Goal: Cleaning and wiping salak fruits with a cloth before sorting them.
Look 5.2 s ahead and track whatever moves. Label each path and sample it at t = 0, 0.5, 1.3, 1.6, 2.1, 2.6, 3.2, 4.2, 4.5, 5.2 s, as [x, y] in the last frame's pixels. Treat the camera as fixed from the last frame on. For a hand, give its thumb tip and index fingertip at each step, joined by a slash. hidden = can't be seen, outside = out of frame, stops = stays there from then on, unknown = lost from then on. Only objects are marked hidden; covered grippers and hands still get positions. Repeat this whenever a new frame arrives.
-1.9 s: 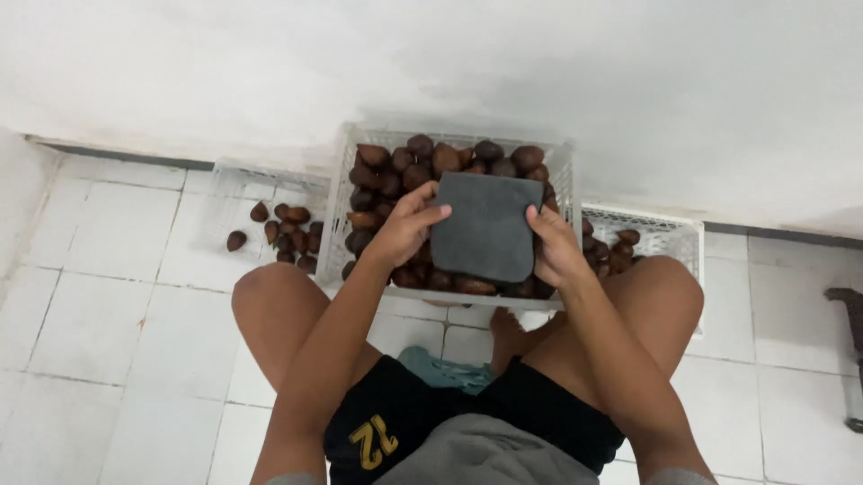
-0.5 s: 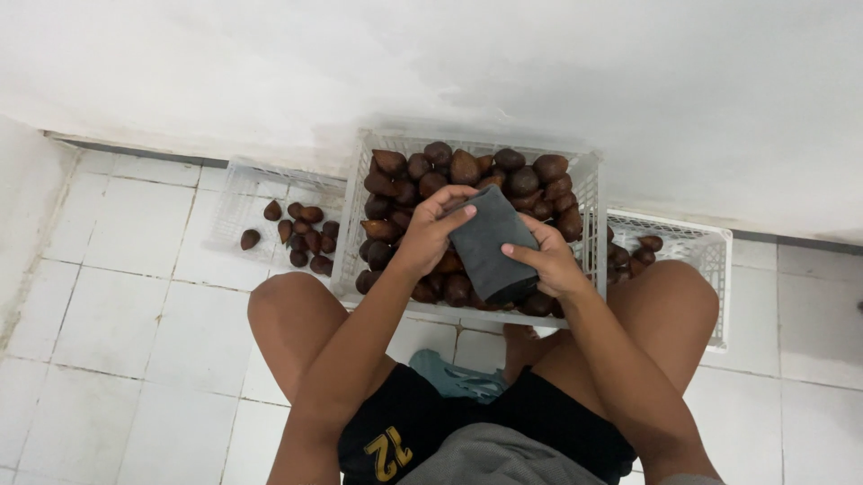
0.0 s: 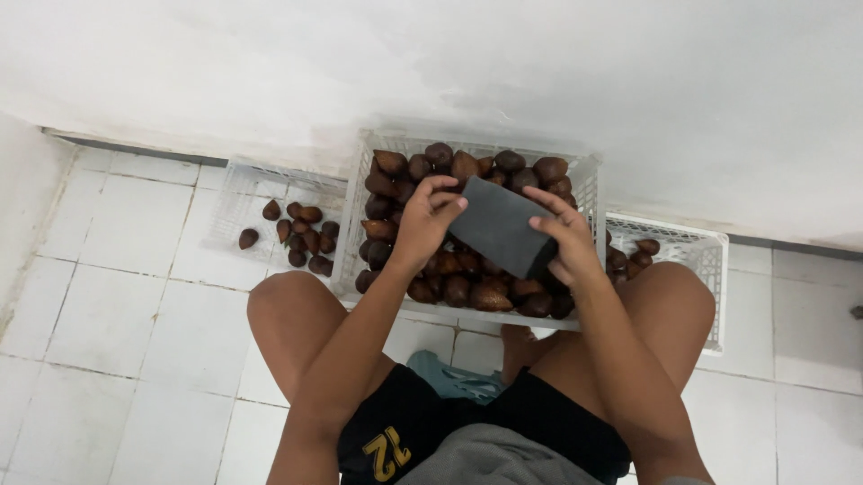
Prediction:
gray cloth: [502, 228] [501, 237] [555, 194] [563, 196] [553, 195] [483, 218] [535, 209] [541, 211] [538, 221] [539, 231]
brown salak fruit: [430, 181] [430, 181] [438, 184] [435, 184] [446, 186] [460, 216] [479, 215] [475, 213] [466, 212] [465, 218]
left hand: [462, 200]/[456, 184] [469, 204]/[464, 187] [447, 204]/[445, 185] [443, 205]/[438, 174] [457, 198]/[444, 170] [475, 217]/[477, 187] [466, 217]/[482, 185] [468, 220]/[483, 182] [475, 216]/[477, 187] [463, 196]/[479, 194]
right hand: [535, 221]/[532, 190] [520, 248]/[514, 208] [571, 206]/[581, 176] [576, 207]/[587, 177] [569, 208]/[581, 178] [486, 250]/[485, 206] [537, 229]/[555, 178] [534, 228]/[559, 186] [535, 228]/[546, 200] [521, 231]/[540, 221]

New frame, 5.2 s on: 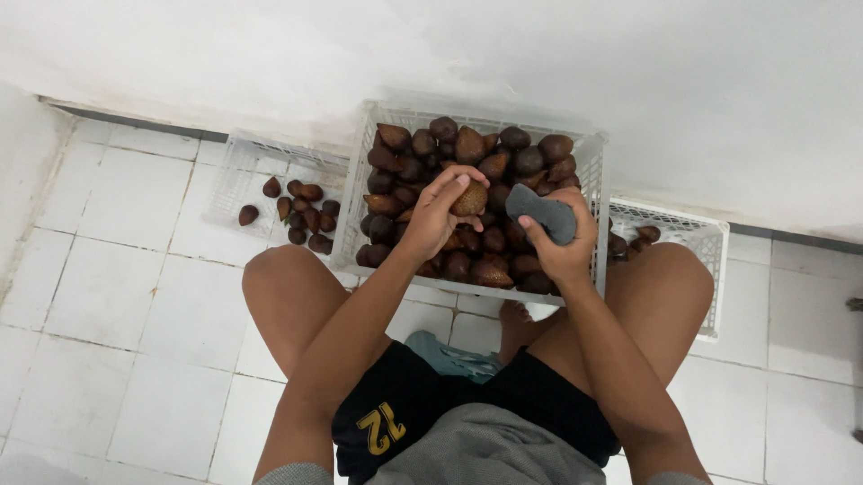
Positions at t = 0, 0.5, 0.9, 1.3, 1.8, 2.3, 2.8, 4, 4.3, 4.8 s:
gray cloth: [542, 214] [535, 225] [500, 253] [501, 245] [513, 238] [531, 226] [511, 232] [538, 214] [544, 216] [549, 214]
brown salak fruit: [468, 198] [479, 201] [481, 209] [474, 210] [474, 212] [474, 213] [480, 216] [487, 215] [485, 209] [467, 198]
left hand: [466, 177]/[482, 176] [485, 210]/[493, 184] [477, 182]/[494, 194] [472, 182]/[484, 194] [471, 181]/[485, 199] [470, 182]/[488, 201] [482, 193]/[496, 200] [489, 196]/[499, 198] [496, 219]/[500, 193] [489, 196]/[485, 182]
right hand: [524, 214]/[544, 204] [524, 221]/[533, 204] [492, 242]/[488, 233] [495, 231]/[493, 223] [498, 224]/[502, 214] [510, 223]/[521, 209] [493, 229]/[502, 218] [523, 205]/[533, 196] [526, 207]/[539, 199] [532, 204]/[545, 194]

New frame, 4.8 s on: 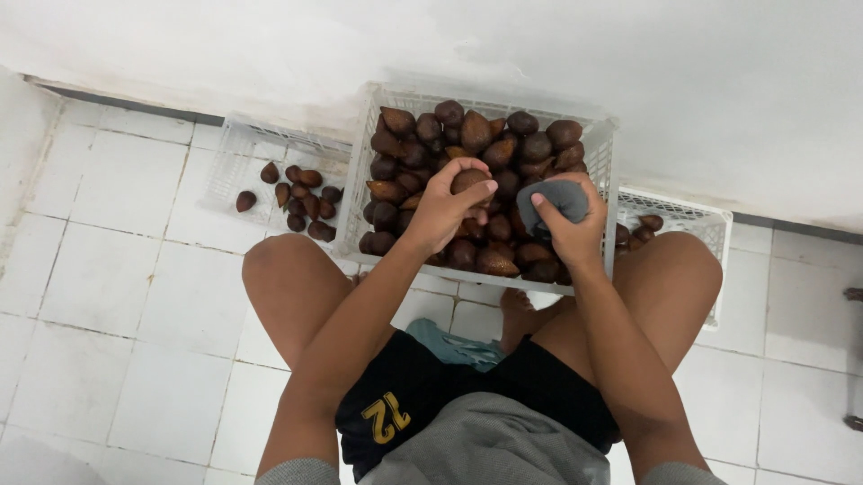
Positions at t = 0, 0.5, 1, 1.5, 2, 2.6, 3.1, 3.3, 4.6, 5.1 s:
gray cloth: [553, 205] [554, 204] [553, 204] [551, 205] [547, 202] [552, 197] [554, 192] [554, 190] [534, 194] [528, 194]
left hand: [493, 185]/[489, 171] [495, 196]/[497, 172] [497, 202]/[501, 177] [473, 164]/[485, 170] [490, 185]/[489, 174] [491, 186]/[485, 174] [468, 164]/[475, 170] [483, 174]/[480, 166] [472, 186]/[474, 184] [472, 190]/[475, 188]
right hand: [536, 194]/[550, 184] [536, 193]/[549, 182] [535, 192]/[548, 183] [535, 193]/[547, 184] [533, 192]/[545, 181] [540, 187]/[551, 176] [547, 178]/[556, 174] [549, 172]/[556, 175] [531, 196]/[545, 172] [525, 197]/[541, 168]

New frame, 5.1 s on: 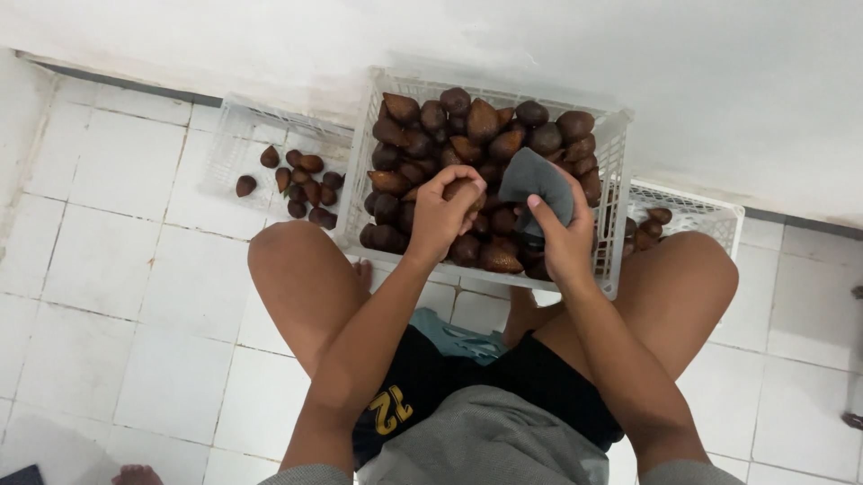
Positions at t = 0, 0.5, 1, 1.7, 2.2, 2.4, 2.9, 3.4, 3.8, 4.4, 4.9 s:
gray cloth: [537, 190] [487, 204] [497, 203] [517, 188] [510, 195] [525, 180] [517, 185] [557, 176] [515, 193] [520, 183] [517, 185]
brown salak fruit: [464, 194] [468, 200] [477, 201] [480, 187] [481, 192] [510, 204] [495, 193] [493, 185] [492, 193] stops
left hand: [479, 185]/[482, 184] [460, 187]/[471, 170] [473, 173]/[469, 163] [490, 197]/[477, 155] [504, 220]/[491, 163] [517, 231]/[509, 186] [509, 209]/[497, 183] [491, 195]/[489, 166] [510, 214]/[498, 182] [501, 212]/[492, 169] [497, 210]/[492, 170]
right hand: [534, 193]/[551, 163] [479, 222]/[491, 176] [486, 221]/[495, 177] [505, 226]/[507, 188] [505, 231]/[509, 189] [533, 186]/[532, 166] [519, 201]/[522, 158] [558, 186]/[572, 152] [517, 215]/[525, 168] [525, 191]/[531, 169] [516, 197]/[526, 168]

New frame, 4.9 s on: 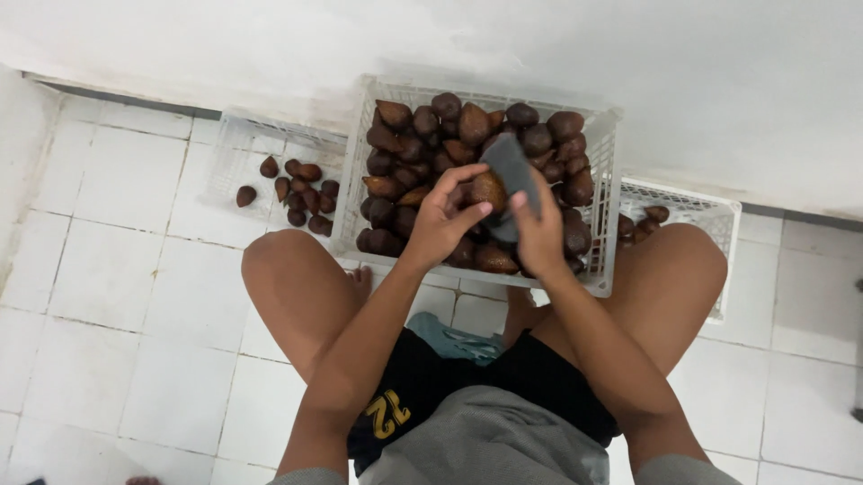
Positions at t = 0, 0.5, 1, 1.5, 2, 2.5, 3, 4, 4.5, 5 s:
gray cloth: [512, 183] [512, 198] [513, 194] [527, 189] [510, 192] [518, 190] [520, 186] [532, 186] [557, 178] [521, 190]
left hand: [492, 207]/[487, 168] [489, 194]/[471, 167] [478, 193]/[469, 181] [488, 204]/[488, 177] [501, 214]/[496, 180] [493, 195]/[486, 165] [498, 203]/[498, 181] [493, 195]/[489, 159] [492, 195]/[464, 151] [498, 211]/[481, 171]
right hand: [512, 195]/[522, 166] [514, 215]/[515, 168] [510, 234]/[521, 179] [554, 180]/[542, 162] [509, 203]/[515, 170] [527, 198]/[533, 171] [536, 188]/[534, 165] [561, 177]/[542, 166] [588, 177]/[575, 147] [531, 192]/[524, 172]

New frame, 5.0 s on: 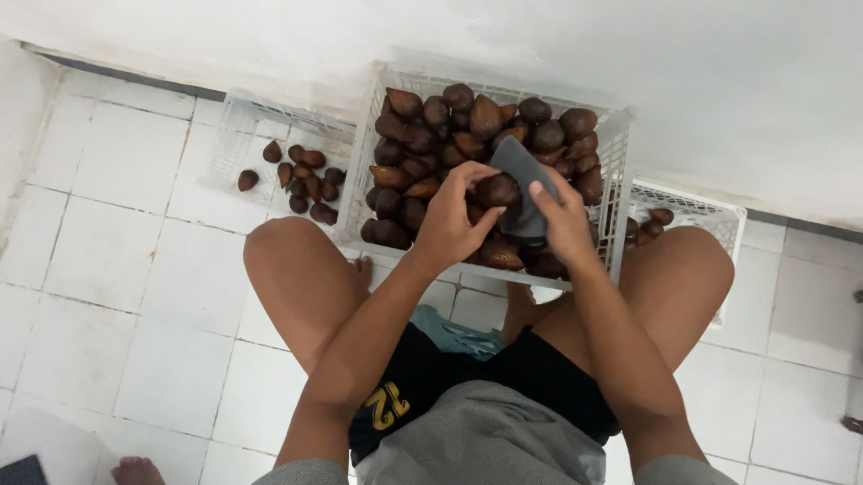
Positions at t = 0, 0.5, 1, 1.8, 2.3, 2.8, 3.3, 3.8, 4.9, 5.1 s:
gray cloth: [526, 186] [509, 187] [511, 191] [508, 187] [530, 188] [533, 188] [521, 191] [515, 194] [529, 196] [521, 198]
brown salak fruit: [496, 191] [486, 191] [475, 182] [483, 193] [477, 166] [492, 169] [488, 186] [485, 173] [500, 181] [493, 185]
left hand: [503, 206]/[487, 165] [496, 203]/[478, 160] [489, 192]/[456, 144] [496, 206]/[474, 152] [470, 174]/[459, 136] [479, 175]/[476, 157] [484, 186]/[479, 165] [487, 184]/[480, 160] [501, 198]/[477, 174] [501, 198]/[476, 159]
right hand: [536, 188]/[529, 168] [509, 201]/[507, 163] [508, 205]/[511, 170] [508, 200]/[508, 167] [541, 179]/[532, 163] [546, 184]/[541, 161] [528, 199]/[528, 172] [512, 210]/[516, 168] [546, 173]/[528, 162] [543, 180]/[528, 170]

